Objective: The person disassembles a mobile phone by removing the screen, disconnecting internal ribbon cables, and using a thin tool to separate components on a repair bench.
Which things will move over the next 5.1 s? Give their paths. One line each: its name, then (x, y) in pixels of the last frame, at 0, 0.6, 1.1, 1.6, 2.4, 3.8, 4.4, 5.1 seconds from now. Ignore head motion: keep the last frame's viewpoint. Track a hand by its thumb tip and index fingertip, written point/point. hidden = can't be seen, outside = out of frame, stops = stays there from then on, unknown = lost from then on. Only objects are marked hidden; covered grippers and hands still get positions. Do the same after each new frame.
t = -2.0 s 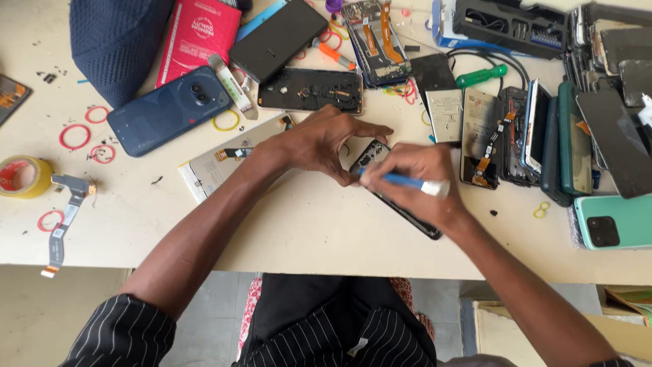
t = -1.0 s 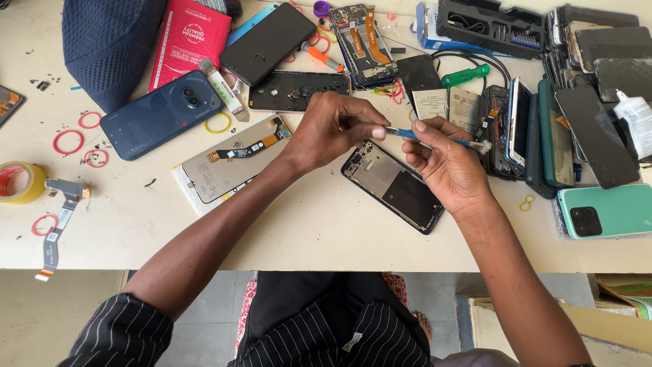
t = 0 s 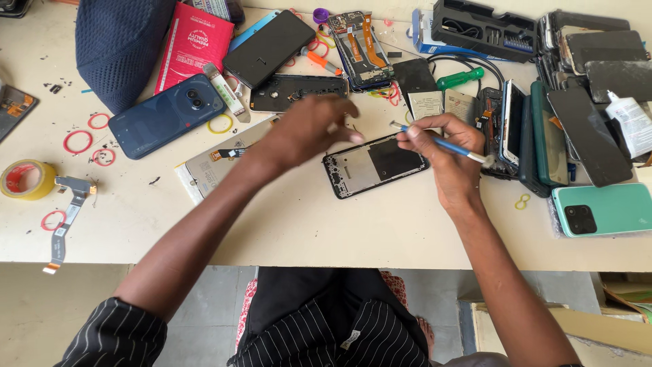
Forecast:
blue-handled scraper brush tool: (441, 143) (421, 149) (380, 163) stops
left hand: (360, 152)/(352, 115) (354, 191)/(356, 117) (349, 190)/(351, 145) (355, 189)/(338, 153) (352, 191)/(336, 152) stops
right hand: (412, 130)/(415, 125) (389, 140)/(392, 133) (349, 170)/(352, 164) (355, 165)/(357, 158) (355, 160)/(359, 155) (354, 162)/(356, 158) (353, 158)/(359, 157) (355, 157)/(361, 157)

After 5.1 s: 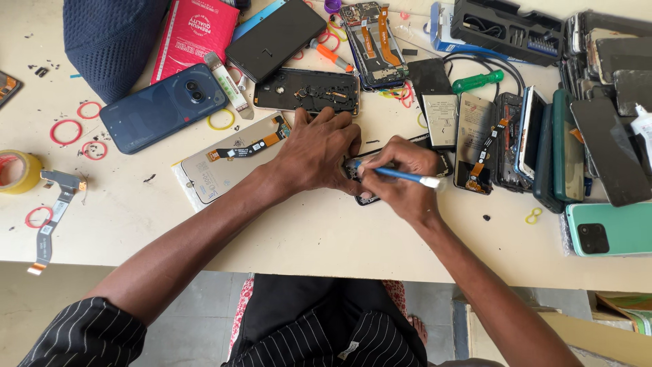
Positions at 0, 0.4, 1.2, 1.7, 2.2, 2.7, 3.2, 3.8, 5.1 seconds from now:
blue-handled scraper brush tool: (397, 174) (394, 171) (408, 168) (410, 169) (406, 167) (402, 169) (402, 167) (416, 166) (422, 164)
right hand: (367, 165)/(373, 166) (362, 167)/(369, 167) (376, 156)/(384, 159) (375, 157)/(382, 160) (375, 157)/(381, 160) (371, 158)/(377, 161) (372, 158)/(380, 162) (382, 155)/(390, 159) (386, 153)/(394, 156)

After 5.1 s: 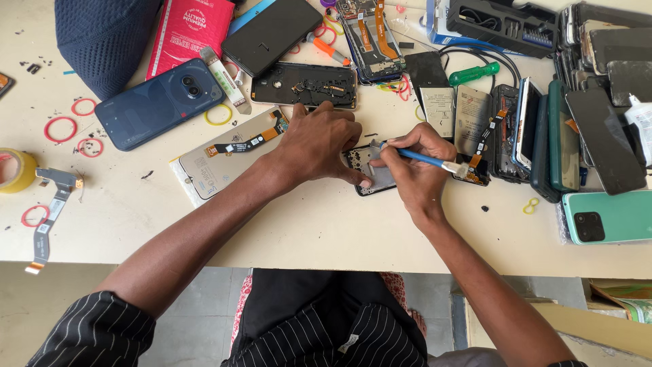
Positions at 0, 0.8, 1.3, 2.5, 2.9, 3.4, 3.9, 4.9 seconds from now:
blue-handled scraper brush tool: (421, 158) (431, 150) (425, 147) (427, 141) (421, 135) (435, 140) (427, 162) (402, 178)
left hand: (362, 193)/(338, 159) (368, 154)/(369, 133) (362, 149)/(367, 142) (370, 152)/(369, 134) (364, 152)/(362, 142) (357, 184)/(357, 145) (367, 188)/(364, 140) (361, 199)/(366, 144)
right hand: (385, 148)/(393, 150) (405, 135)/(413, 139) (399, 136)/(407, 136) (405, 130)/(408, 132) (404, 128)/(410, 129) (401, 140)/(405, 136) (391, 156)/(398, 150) (371, 175)/(375, 173)

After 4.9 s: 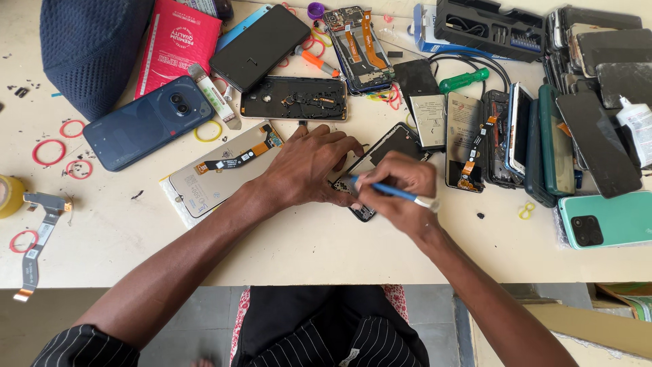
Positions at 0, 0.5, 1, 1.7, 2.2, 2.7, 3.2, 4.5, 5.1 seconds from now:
blue-handled scraper brush tool: (392, 191) (400, 184) (401, 180) (397, 182) (406, 177) (403, 175) (404, 178) (414, 169) (408, 173)
left hand: (352, 212)/(355, 158) (354, 210)/(358, 156) (355, 207)/(355, 157) (356, 207)/(357, 155) (357, 208)/(356, 156) (358, 209)/(358, 157) (358, 210)/(355, 157) (358, 208)/(332, 174) (357, 208)/(338, 172)
right hand: (361, 189)/(364, 186) (365, 183)/(370, 181) (365, 179)/(370, 178) (363, 182)/(370, 181) (368, 176)/(372, 173) (378, 166)/(383, 163) (374, 174)/(380, 169) (380, 160)/(388, 158) (376, 162)/(383, 160)

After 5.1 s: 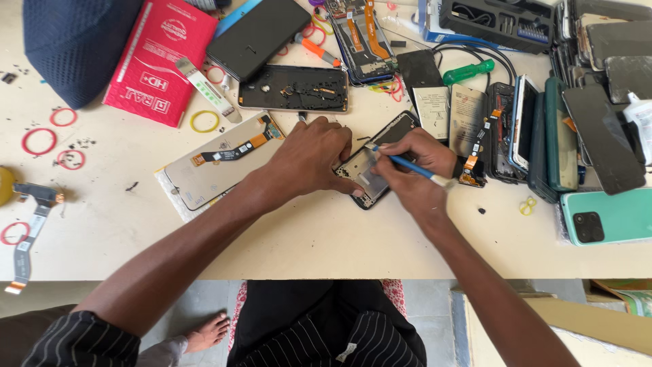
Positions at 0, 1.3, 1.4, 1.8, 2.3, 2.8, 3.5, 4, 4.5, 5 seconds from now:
blue-handled scraper brush tool: (412, 166) (427, 158) (427, 159) (428, 157) (423, 158) (412, 163) (412, 174) (391, 181) (388, 186) (397, 170)
left hand: (358, 201)/(339, 163) (360, 200)/(341, 162) (359, 198)/(341, 159) (367, 156)/(367, 140) (367, 179)/(351, 144) (366, 183)/(344, 155) (362, 198)/(344, 155) (352, 191)/(345, 152) stops
right hand: (378, 154)/(386, 152) (394, 140)/(401, 140) (396, 143)/(403, 145) (402, 143)/(409, 148) (393, 143)/(402, 134) (385, 150)/(389, 142) (378, 164)/(384, 156) (359, 179)/(364, 173) (356, 183)/(357, 177) (362, 169)/(365, 164)

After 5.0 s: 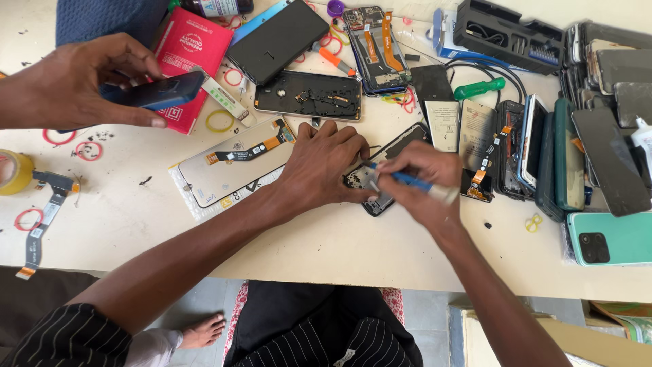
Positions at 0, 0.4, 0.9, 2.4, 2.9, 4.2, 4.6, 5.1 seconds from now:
blue-handled scraper brush tool: (410, 180) (417, 177) (408, 192) (412, 185) (420, 182) (442, 160) (418, 183) (415, 183)
left hand: (364, 203)/(358, 161) (369, 203)/(360, 150) (365, 200)/(345, 170) (371, 197)/(356, 162) stops
right hand: (376, 177)/(378, 172) (380, 173)/(385, 166) (380, 179)/(385, 176) (391, 169)/(399, 163) (392, 166)/(397, 163) (401, 155)/(405, 151) (392, 165)/(396, 162) (390, 162)/(393, 161)

